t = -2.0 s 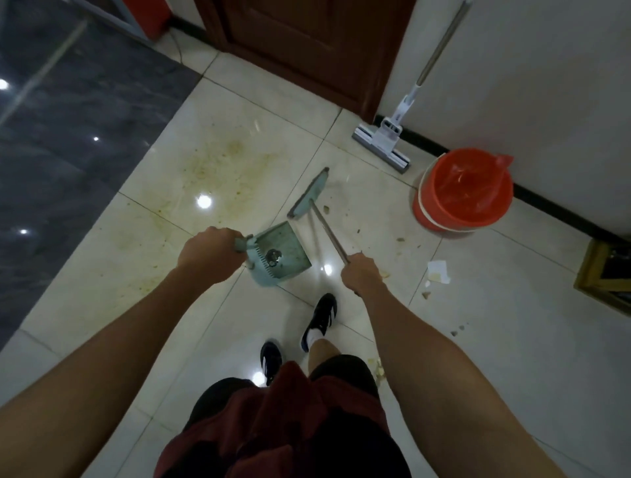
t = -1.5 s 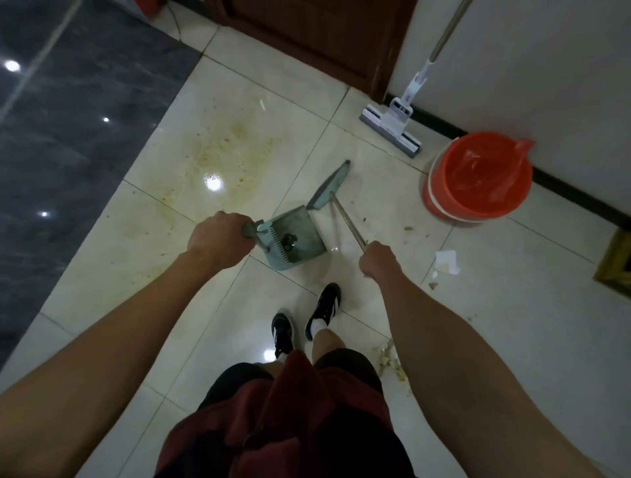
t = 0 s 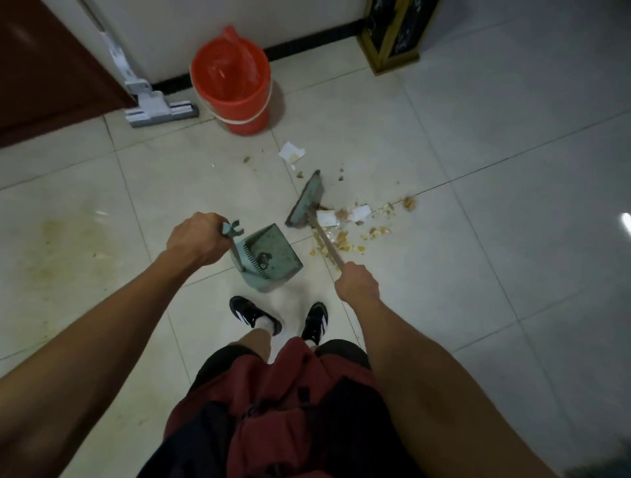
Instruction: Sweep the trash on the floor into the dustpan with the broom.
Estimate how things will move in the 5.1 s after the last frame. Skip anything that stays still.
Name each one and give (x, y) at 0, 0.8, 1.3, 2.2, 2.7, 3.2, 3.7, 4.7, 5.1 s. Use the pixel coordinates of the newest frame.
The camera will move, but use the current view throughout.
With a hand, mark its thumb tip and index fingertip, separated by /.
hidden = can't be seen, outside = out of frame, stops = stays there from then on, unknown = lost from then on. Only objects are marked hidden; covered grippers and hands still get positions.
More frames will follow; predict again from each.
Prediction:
green long-handled dustpan: (268, 257) (163, 183) (119, 155) (213, 178) (247, 194) (233, 113) (253, 95) (278, 157) (319, 101)
green broom with metal handle: (315, 223) (197, 150) (179, 132) (291, 184) (314, 196) (305, 119) (314, 111) (343, 193) (384, 153)
left hand: (230, 236)/(229, 235) (123, 181)/(126, 181) (88, 154)/(91, 155) (178, 169)/(181, 170) (216, 173)/(216, 171) (209, 104)/(212, 106) (231, 84)/(234, 86) (258, 132)/(258, 132) (300, 83)/(293, 85)
right hand: (347, 279)/(347, 275) (247, 195)/(250, 197) (219, 166)/(224, 169) (306, 232)/(312, 231) (324, 248)/(329, 246) (317, 166)/(319, 172) (318, 154)/(323, 162) (332, 248)/(331, 250) (366, 205)/(361, 209)

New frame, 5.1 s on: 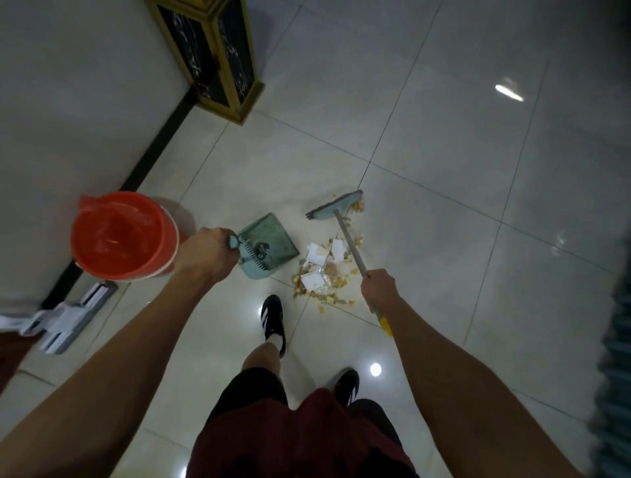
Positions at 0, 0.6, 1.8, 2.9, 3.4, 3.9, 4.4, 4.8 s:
green long-handled dustpan: (266, 245) (274, 181) (292, 274) (237, 367) (248, 366) (262, 360) (282, 346) (284, 346)
green broom with metal handle: (343, 226) (338, 170) (350, 292) (309, 319) (321, 289) (376, 298) stops
left hand: (236, 246)/(232, 252) (242, 178)/(240, 183) (255, 277)/(251, 282) (203, 377)/(202, 374) (217, 370)/(218, 364) (229, 362)/(228, 355) (248, 346)/(244, 343) (252, 344)/(248, 340)
right hand: (370, 283)/(366, 286) (346, 217)/(344, 219) (360, 356)/(358, 348) (347, 383)/(346, 379) (342, 399)/(343, 396) (388, 372)/(391, 365) (394, 355)/(395, 347) (393, 357)/(395, 345)

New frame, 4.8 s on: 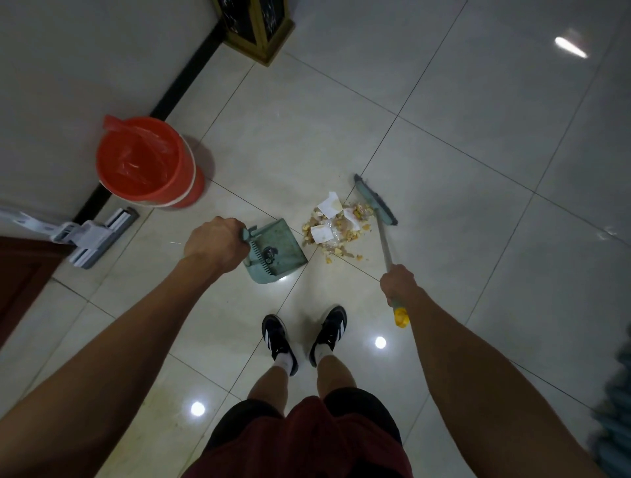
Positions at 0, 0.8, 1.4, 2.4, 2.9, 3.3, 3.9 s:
green long-handled dustpan: (275, 251) (261, 261) (248, 279) (198, 299) (193, 288) (200, 290) (254, 318)
green broom with metal handle: (381, 226) (318, 254) (281, 281) (235, 237) (242, 239) (265, 254) (325, 299)
pile of paper scraps and food crumbs: (335, 226) (308, 240) (269, 263) (243, 275) (242, 269) (245, 270) (267, 277)
left hand: (244, 243)/(241, 241) (231, 262)/(230, 259) (214, 282)/(213, 284) (161, 298)/(161, 294) (158, 291)/(157, 288) (164, 291)/(164, 289) (220, 316)/(217, 310)
right hand: (386, 286)/(391, 277) (335, 315)/(339, 309) (303, 341)/(304, 334) (269, 294)/(270, 291) (271, 295)/(269, 297) (295, 319)/(297, 318) (352, 363)/(351, 361)

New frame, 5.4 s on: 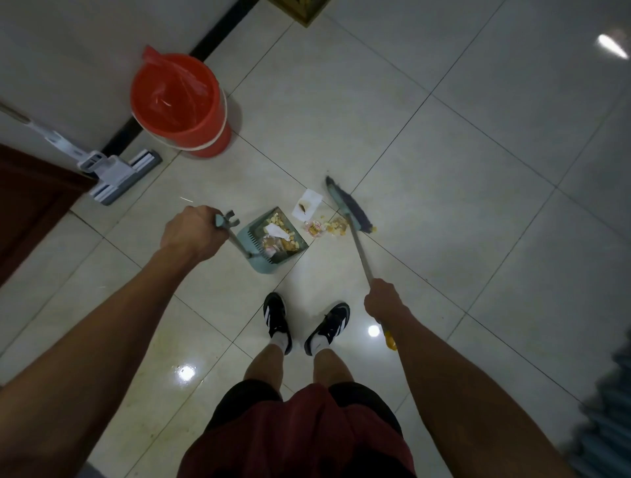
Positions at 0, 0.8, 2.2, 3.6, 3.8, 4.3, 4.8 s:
green long-handled dustpan: (273, 239) (253, 240) (224, 264) (242, 279) (255, 285) (287, 292) (276, 281)
green broom with metal handle: (353, 230) (289, 245) (285, 226) (327, 276) (334, 275) (382, 254) (378, 267)
pile of paper scraps and food crumbs: (279, 236) (262, 238) (226, 258) (246, 273) (260, 279) (291, 288) (279, 277)
left hand: (226, 229)/(222, 229) (217, 230)/(214, 230) (184, 259)/(181, 259) (206, 271)/(204, 266) (221, 273)/(218, 269) (248, 277)/(244, 274) (241, 268)/(236, 265)
right hand: (373, 296)/(375, 291) (325, 310)/(326, 299) (321, 297)/(318, 297) (352, 348)/(352, 345) (361, 348)/(357, 349) (391, 342)/(390, 336) (395, 327)/(396, 323)

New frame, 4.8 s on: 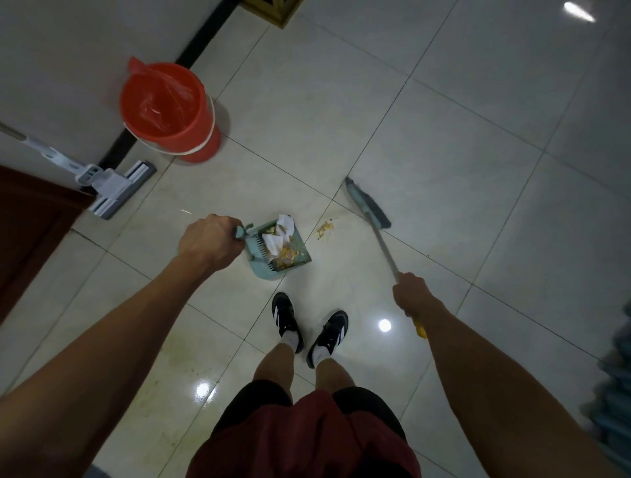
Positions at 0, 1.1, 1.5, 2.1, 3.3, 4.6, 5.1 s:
green long-handled dustpan: (278, 247) (257, 251) (244, 250) (230, 249) (180, 259) (292, 273) (298, 242)
green broom with metal handle: (377, 231) (313, 238) (305, 229) (263, 244) (238, 220) (360, 230) (365, 219)
pile of paper scraps and food crumbs: (281, 243) (260, 245) (246, 245) (233, 245) (180, 256) (292, 266) (298, 236)
left hand: (242, 237)/(238, 236) (219, 245)/(216, 244) (203, 244)/(201, 244) (194, 244)/(193, 245) (146, 268)/(140, 271) (252, 283)/(248, 287) (264, 246)/(261, 245)
right hand: (400, 285)/(400, 283) (351, 321)/(354, 303) (341, 305)/(342, 294) (308, 310)/(307, 308) (272, 273)/(274, 276) (414, 279)/(409, 274) (412, 270)/(411, 265)

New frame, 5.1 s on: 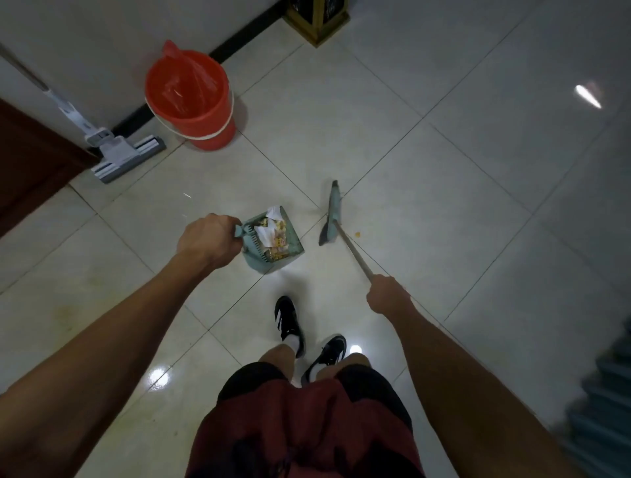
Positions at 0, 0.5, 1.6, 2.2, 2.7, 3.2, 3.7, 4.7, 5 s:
green long-handled dustpan: (272, 239) (306, 232) (351, 238) (352, 232) (347, 227) (329, 223) (325, 224) (307, 223) (285, 197)
green broom with metal handle: (343, 235) (364, 218) (414, 218) (393, 240) (374, 226) (373, 232) (350, 230) (355, 191) (338, 174)
pile of paper scraps and food crumbs: (273, 235) (307, 228) (352, 234) (353, 228) (350, 222) (330, 218) (325, 219) (305, 215) (284, 192)
left hand: (239, 236)/(237, 235) (273, 225)/(273, 224) (325, 224)/(322, 224) (326, 217)/(324, 215) (324, 212)/(321, 207) (301, 208)/(297, 206) (295, 210)/(293, 209) (258, 216)/(255, 222) (223, 200)/(223, 206)
right hand: (375, 292)/(376, 287) (393, 285)/(390, 285) (429, 309)/(427, 300) (416, 320)/(413, 310) (409, 316)/(404, 306) (400, 308)/(400, 299) (392, 308)/(384, 304) (401, 260)/(393, 253) (388, 231)/(381, 227)

